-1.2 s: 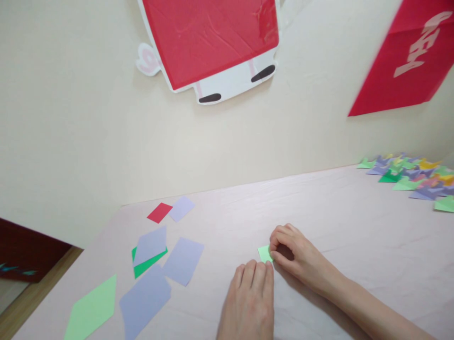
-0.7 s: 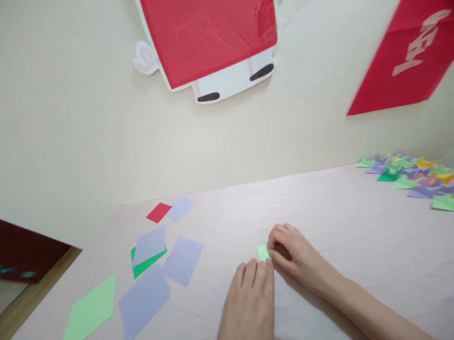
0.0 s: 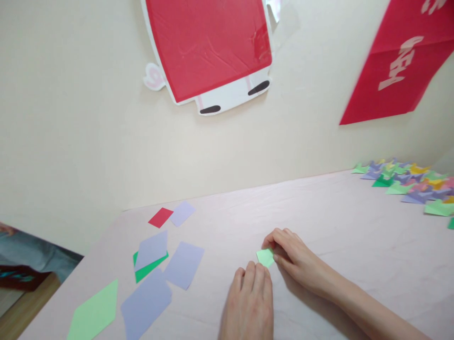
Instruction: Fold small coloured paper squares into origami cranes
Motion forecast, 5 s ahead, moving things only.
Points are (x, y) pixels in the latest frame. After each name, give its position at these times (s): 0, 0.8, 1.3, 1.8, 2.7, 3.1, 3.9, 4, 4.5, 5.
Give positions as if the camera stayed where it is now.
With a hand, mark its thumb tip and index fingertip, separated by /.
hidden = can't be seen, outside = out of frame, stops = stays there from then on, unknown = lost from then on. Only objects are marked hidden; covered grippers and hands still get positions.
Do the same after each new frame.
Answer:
light green folded origami paper: (265, 258) (267, 258) (274, 273) (261, 265) (259, 261) (260, 261) (256, 261) (257, 262) (256, 262) (260, 263)
left hand: (262, 290)/(268, 271) (259, 293)/(268, 269) (267, 292)/(278, 272) (257, 271)/(260, 270) (251, 260)/(255, 264) (248, 259)/(253, 261) (250, 261)/(255, 260) (249, 261)/(256, 261) (250, 263)/(256, 263) (247, 264)/(255, 262)
right hand: (283, 257)/(268, 254) (281, 257)/(268, 248) (274, 252)/(269, 249) (272, 270)/(269, 270) (268, 260)/(270, 268) (270, 259)/(271, 267) (266, 260)/(264, 263) (267, 259)/(262, 262) (267, 260)/(262, 262) (278, 261)/(263, 261)

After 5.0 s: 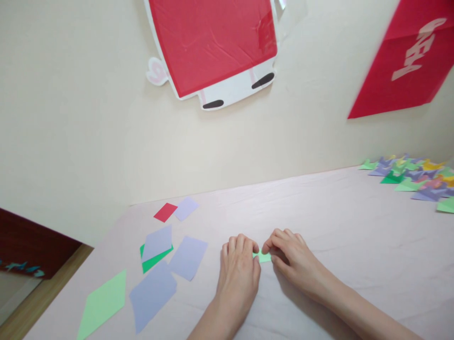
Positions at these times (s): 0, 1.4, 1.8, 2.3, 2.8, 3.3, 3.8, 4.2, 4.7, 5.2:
light green folded origami paper: (262, 257) (260, 252) (256, 250) (256, 248) (257, 249) (261, 244) (268, 251) (259, 253) (262, 262) (260, 263)
left hand: (250, 258)/(258, 256) (255, 247)/(259, 253) (250, 243)/(251, 250) (250, 242)/(249, 248) (254, 251)/(254, 246) (256, 248)/(256, 251) (260, 256)/(261, 260) (252, 247)/(253, 255) (250, 258)/(261, 257) (245, 263)/(263, 256)
right hand: (280, 256)/(266, 255) (264, 249)/(265, 256) (262, 253)/(266, 263) (263, 249)/(263, 254) (262, 250)/(263, 255) (264, 249)/(261, 238) (269, 253)/(266, 255) (266, 245)/(270, 255) (277, 259)/(265, 257) (269, 255)/(267, 263)

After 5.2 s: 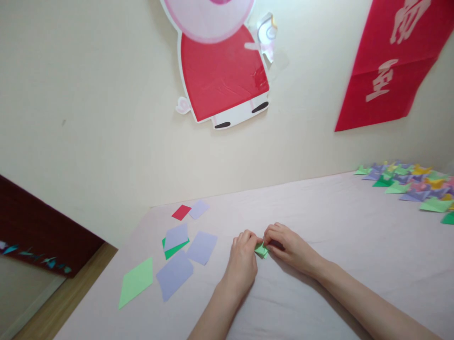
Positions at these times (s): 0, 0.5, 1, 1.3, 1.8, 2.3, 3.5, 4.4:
light green folded origami paper: (262, 251) (265, 250) (263, 247) (262, 250) (260, 247) (261, 247) (263, 232) (263, 231)
left hand: (250, 252)/(265, 246) (255, 247)/(264, 247) (259, 241)/(259, 245) (257, 239)/(262, 244) (255, 233)/(259, 240) (259, 234)/(261, 240) (264, 234)/(267, 233) (265, 225)/(266, 233)
right hand: (270, 244)/(268, 250) (277, 244)/(269, 248) (266, 240)/(268, 244) (267, 243)/(264, 242) (264, 242)/(263, 240) (262, 241)/(264, 240) (264, 227)/(260, 230) (261, 226)/(259, 227)

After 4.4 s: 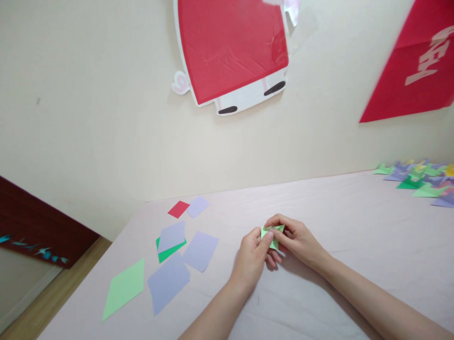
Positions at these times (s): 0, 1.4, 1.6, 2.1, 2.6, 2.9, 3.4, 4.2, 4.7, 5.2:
light green folded origami paper: (272, 236) (269, 236) (260, 238) (265, 242) (266, 243) (262, 243) (272, 252) stops
left hand: (275, 230)/(275, 238) (272, 260)/(270, 237) (277, 263)/(270, 239) (274, 267)/(265, 242) (268, 266)/(258, 244) (260, 255)/(261, 250) (260, 258)/(273, 250) (263, 258)/(271, 258) (263, 258)/(271, 255) (263, 250)/(271, 254)
right hand: (270, 231)/(267, 231) (270, 227)/(274, 235) (270, 228)/(270, 227) (274, 228)/(264, 215) (286, 229)/(267, 219) (270, 235)/(265, 241) (276, 233)/(270, 236) (278, 257)/(275, 260) (274, 261)/(273, 259) (277, 248)/(277, 256)

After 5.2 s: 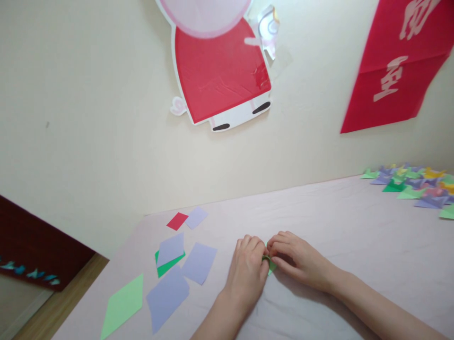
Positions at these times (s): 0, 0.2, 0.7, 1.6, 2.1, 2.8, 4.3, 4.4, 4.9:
light green folded origami paper: (270, 263) (273, 263) (275, 263) (275, 263) (269, 259) (271, 260) (271, 247) (272, 247) (277, 247)
left hand: (260, 259)/(268, 263) (264, 257)/(270, 262) (268, 255)/(270, 261) (269, 252)/(271, 257) (264, 244)/(267, 251) (268, 249)/(269, 254) (276, 255)/(278, 243) (277, 257)/(279, 244) (276, 242)/(277, 242)
right hand: (273, 257)/(273, 264) (280, 255)/(273, 258) (273, 253)/(272, 259) (273, 252)/(272, 257) (272, 249)/(274, 254) (268, 250)/(275, 255) (274, 244)/(267, 245) (275, 244)/(268, 248) (272, 241)/(266, 244)

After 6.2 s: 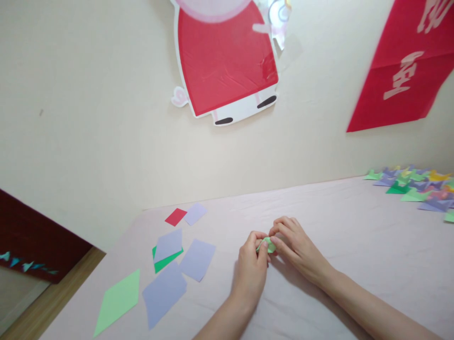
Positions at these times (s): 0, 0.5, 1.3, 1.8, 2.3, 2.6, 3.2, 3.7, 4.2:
left hand: (266, 240)/(269, 242) (277, 265)/(271, 243) (286, 277)/(265, 244) (290, 288)/(268, 250) (289, 287)/(266, 249) (275, 283)/(250, 251) (273, 256)/(273, 244) (265, 254)/(270, 246) (265, 254)/(269, 242)
right hand: (273, 236)/(271, 241) (274, 238)/(276, 241) (280, 237)/(269, 227) (280, 237)/(270, 227) (281, 239)/(270, 225) (283, 238)/(272, 225) (291, 250)/(277, 250) (279, 251)/(273, 254) (277, 248)/(274, 255)

